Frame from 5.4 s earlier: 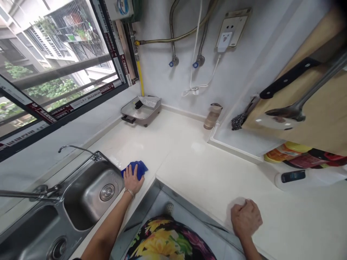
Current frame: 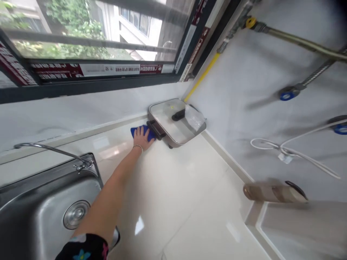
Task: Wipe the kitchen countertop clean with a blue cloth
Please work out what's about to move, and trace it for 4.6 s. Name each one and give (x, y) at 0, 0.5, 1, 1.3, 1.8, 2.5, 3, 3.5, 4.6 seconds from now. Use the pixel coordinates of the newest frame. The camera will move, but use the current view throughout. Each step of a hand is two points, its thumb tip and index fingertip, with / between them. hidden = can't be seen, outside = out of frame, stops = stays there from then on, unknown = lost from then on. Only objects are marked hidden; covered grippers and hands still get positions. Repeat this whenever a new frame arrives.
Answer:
blue cloth: (143, 132) (162, 185) (178, 236) (177, 235) (191, 258) outside (166, 234) outside (171, 223)
left hand: (154, 139)/(148, 130) (173, 202)/(171, 180) (175, 259)/(179, 231) outside outside outside outside outside outside

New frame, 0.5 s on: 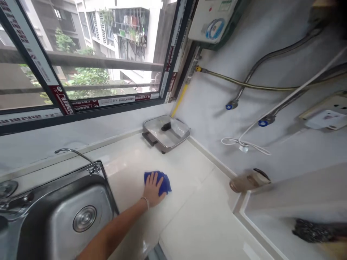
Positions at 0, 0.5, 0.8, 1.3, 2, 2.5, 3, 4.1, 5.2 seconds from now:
blue cloth: (158, 182) (171, 221) (171, 222) (185, 241) (196, 245) (162, 221) outside (166, 213) (124, 188)
left hand: (167, 195)/(165, 178) (170, 241)/(172, 216) outside/(101, 248) outside outside outside outside outside outside

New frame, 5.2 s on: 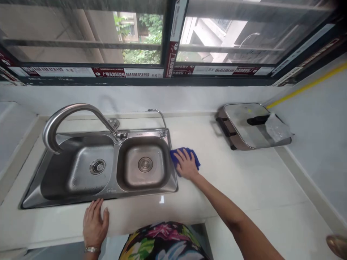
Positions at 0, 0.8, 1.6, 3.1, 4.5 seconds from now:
blue cloth: (185, 158) (177, 125) (178, 147) (181, 130) (147, 127)
right hand: (178, 164)/(174, 154) (170, 126)/(169, 120) (170, 154)/(166, 151) (175, 130)/(175, 123) (168, 122)/(165, 123)

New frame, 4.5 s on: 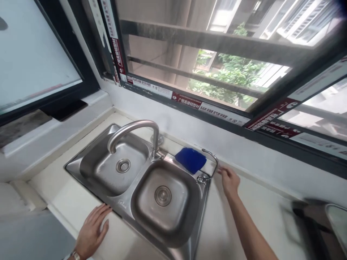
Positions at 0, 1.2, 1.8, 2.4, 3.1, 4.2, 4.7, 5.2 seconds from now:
blue cloth: (190, 160) (180, 152) (173, 150) (188, 158) (197, 163) (146, 165) (144, 156) (150, 162)
right hand: (220, 171)/(214, 168) (176, 161)/(177, 150) (172, 158)/(171, 149) (189, 167)/(188, 154) (196, 169)/(198, 158) (147, 175)/(146, 164) (146, 161)/(145, 153) (160, 171)/(154, 162)

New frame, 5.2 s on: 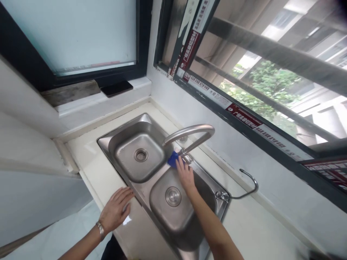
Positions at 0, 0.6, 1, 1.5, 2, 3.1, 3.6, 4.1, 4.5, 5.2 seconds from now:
blue cloth: (175, 160) (212, 160) (206, 162) (183, 165) (144, 184) (197, 243) (225, 218) outside outside outside
right hand: (182, 171)/(177, 161) (211, 167)/(217, 161) (203, 170)/(208, 162) (180, 174)/(182, 163) (149, 197)/(145, 182) (206, 257)/(199, 242) (231, 242)/(227, 221) outside outside outside

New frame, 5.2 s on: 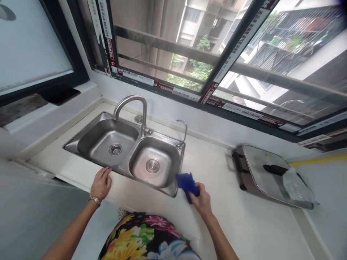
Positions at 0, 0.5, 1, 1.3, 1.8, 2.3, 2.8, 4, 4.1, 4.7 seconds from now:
blue cloth: (188, 185) (195, 173) (192, 157) (191, 145) (188, 149) (183, 180) (189, 152) (183, 153) (187, 157) (191, 136)
right hand: (190, 190)/(195, 186) (195, 174)/(197, 167) (185, 162)/(186, 154) (185, 149)/(186, 142) (181, 156)/(180, 152) (176, 190)/(172, 181) (181, 157)/(182, 151) (178, 162)/(177, 156) (182, 164)/(182, 157) (186, 140)/(186, 135)

